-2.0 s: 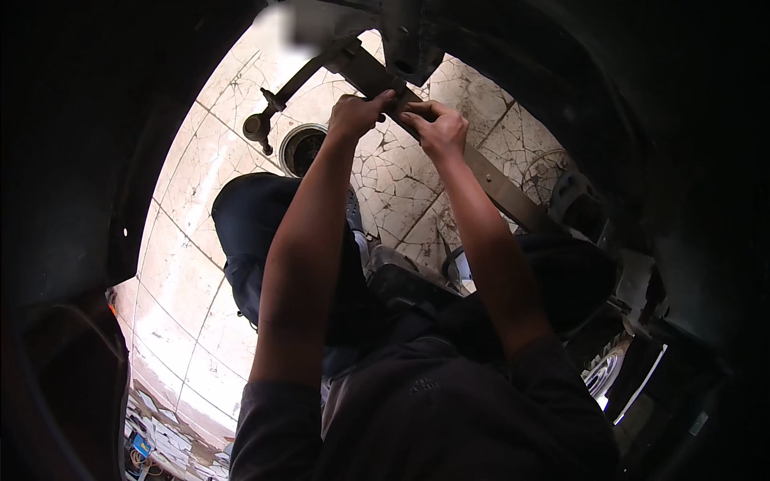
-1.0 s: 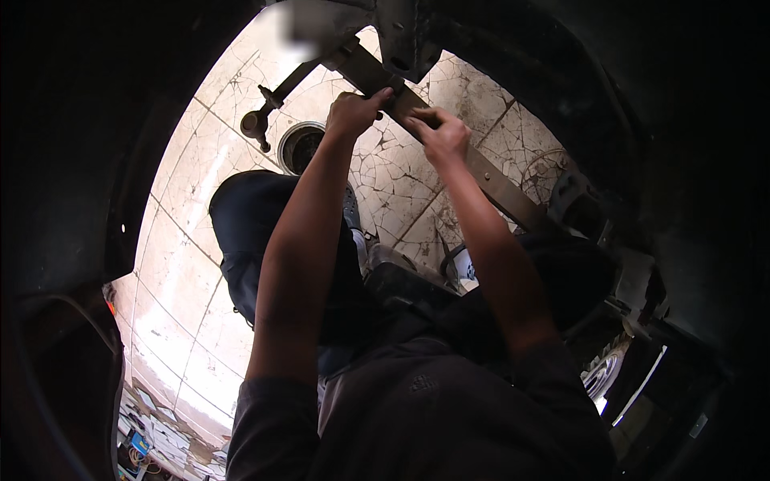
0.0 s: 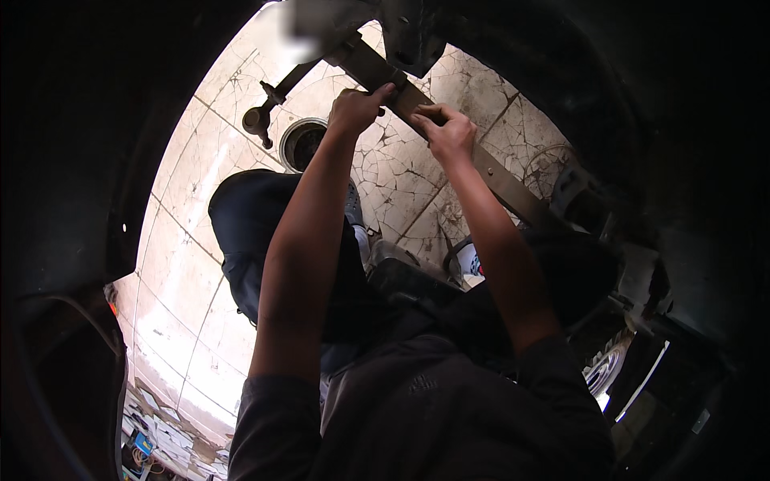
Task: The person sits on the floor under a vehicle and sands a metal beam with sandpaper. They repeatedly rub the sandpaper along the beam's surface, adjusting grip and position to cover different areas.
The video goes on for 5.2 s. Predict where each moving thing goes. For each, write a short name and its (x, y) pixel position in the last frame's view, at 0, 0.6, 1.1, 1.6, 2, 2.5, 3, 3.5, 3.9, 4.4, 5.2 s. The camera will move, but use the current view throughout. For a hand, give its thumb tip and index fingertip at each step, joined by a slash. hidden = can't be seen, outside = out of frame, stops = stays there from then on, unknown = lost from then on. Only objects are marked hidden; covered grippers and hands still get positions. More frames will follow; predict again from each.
small brown piece of sandpaper: (420, 113) (421, 115) (433, 127) (437, 131) (415, 109) (409, 97) (411, 99) (431, 119) (451, 139) (431, 113) (472, 155)
right hand: (413, 117)/(420, 110) (413, 118)/(421, 112) (426, 127)/(434, 121) (427, 130)/(435, 124) (412, 113)/(420, 107) (408, 104)/(417, 99) (407, 103)/(418, 100) (424, 121)/(432, 116) (441, 140)/(449, 134) (424, 117)/(433, 113) (454, 147)/(461, 142)

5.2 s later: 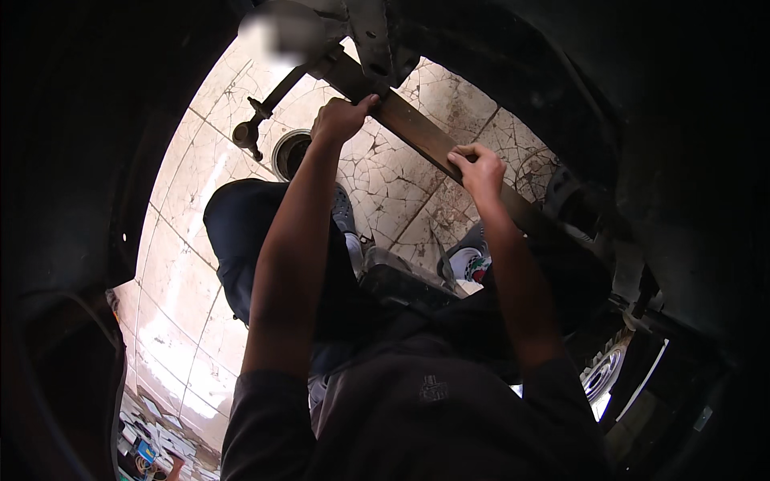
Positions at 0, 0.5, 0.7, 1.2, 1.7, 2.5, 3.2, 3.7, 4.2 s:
small brown piece of sandpaper: (460, 155) (421, 120) (465, 152) (420, 116) (405, 110) (432, 129) (447, 138) (417, 116) (454, 146)
right hand: (441, 148)/(449, 143) (415, 124)/(422, 119) (453, 150)/(460, 147) (414, 119)/(422, 117) (401, 118)/(409, 113) (427, 132)/(434, 126) (440, 138)/(446, 132) (414, 122)/(422, 118) (442, 145)/(449, 140)

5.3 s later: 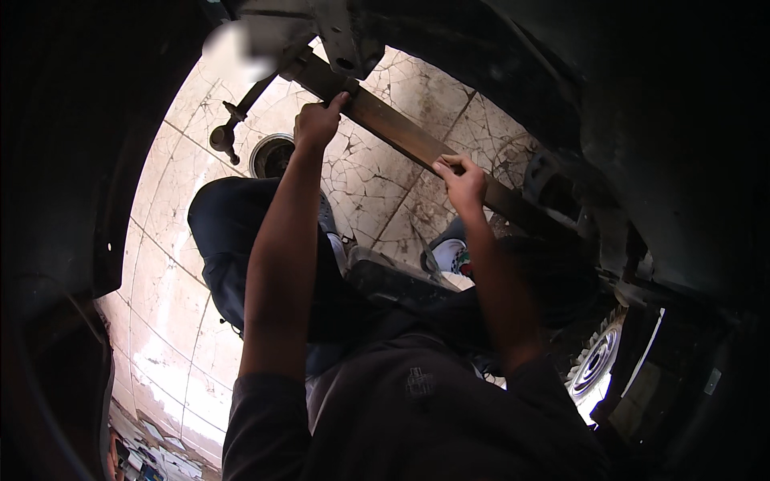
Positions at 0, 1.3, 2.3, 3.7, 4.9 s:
small brown piece of sandpaper: (446, 164) (438, 154) (425, 144) (435, 149) (421, 140)
right hand: (436, 165)/(443, 160) (427, 154)/(433, 147) (416, 147)/(421, 138) (425, 151)/(431, 143) (408, 139)/(414, 132)

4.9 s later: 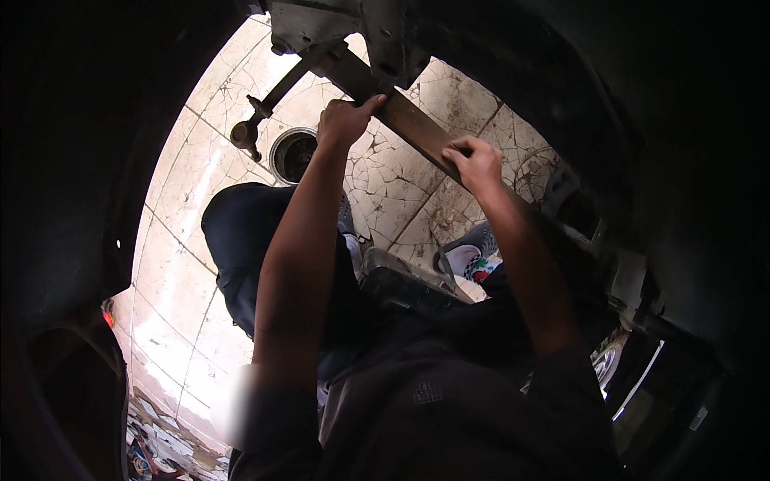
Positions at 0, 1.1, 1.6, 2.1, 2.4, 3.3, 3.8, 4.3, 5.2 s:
small brown piece of sandpaper: (454, 149) (435, 128) (419, 113) (424, 118) (434, 144) (440, 195) (457, 184) (451, 178) (451, 205)
left hand: (385, 99)/(358, 122) (386, 99)/(352, 126) (385, 99)/(354, 125) (387, 101)/(354, 125) (383, 98)/(359, 119) (437, 189)/(436, 192) (447, 186)/(453, 176) (445, 174)/(452, 178) (450, 202)/(441, 201)
right hand: (441, 146)/(447, 140) (428, 130)/(435, 126) (412, 117)/(420, 111) (419, 122)/(426, 116) (426, 147)/(432, 142) (450, 198)/(444, 189) (471, 192)/(459, 179) (458, 199)/(460, 182) (449, 220)/(450, 203)

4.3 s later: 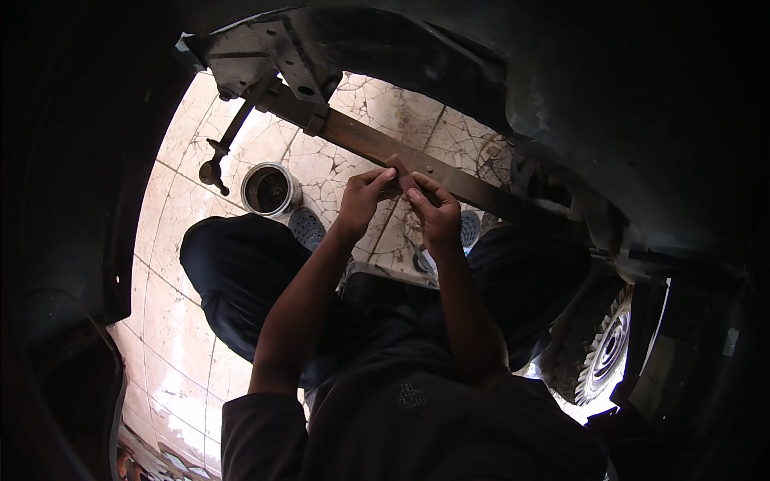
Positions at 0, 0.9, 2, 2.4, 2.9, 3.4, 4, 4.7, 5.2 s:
small brown piece of sandpaper: (401, 174) (406, 199) (301, 151) (318, 155) (297, 127) stops
left hand: (392, 171)/(403, 176) (403, 196)/(397, 198) (291, 147)/(305, 148) (306, 149)/(320, 152) (314, 121)/(301, 142) (315, 123)/(304, 139) stops
right hand: (411, 192)/(411, 177) (406, 212)/(405, 198) (355, 173)/(377, 136) (348, 180)/(372, 132) (343, 183)/(363, 135) (362, 186)/(380, 142) (339, 177)/(366, 133) (320, 163)/(336, 124) (352, 150)/(364, 125)

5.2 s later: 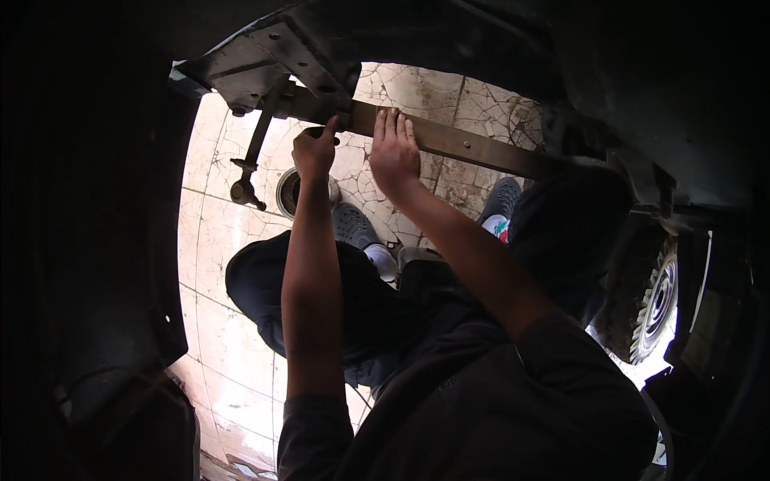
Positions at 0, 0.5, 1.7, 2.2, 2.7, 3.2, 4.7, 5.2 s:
right hand: (380, 138)/(386, 111) (373, 140)/(366, 123) (407, 135)/(389, 118) (426, 121)/(419, 99) (405, 171)/(435, 132) (421, 175)/(444, 131) (413, 174)/(384, 124) (424, 177)/(397, 129)

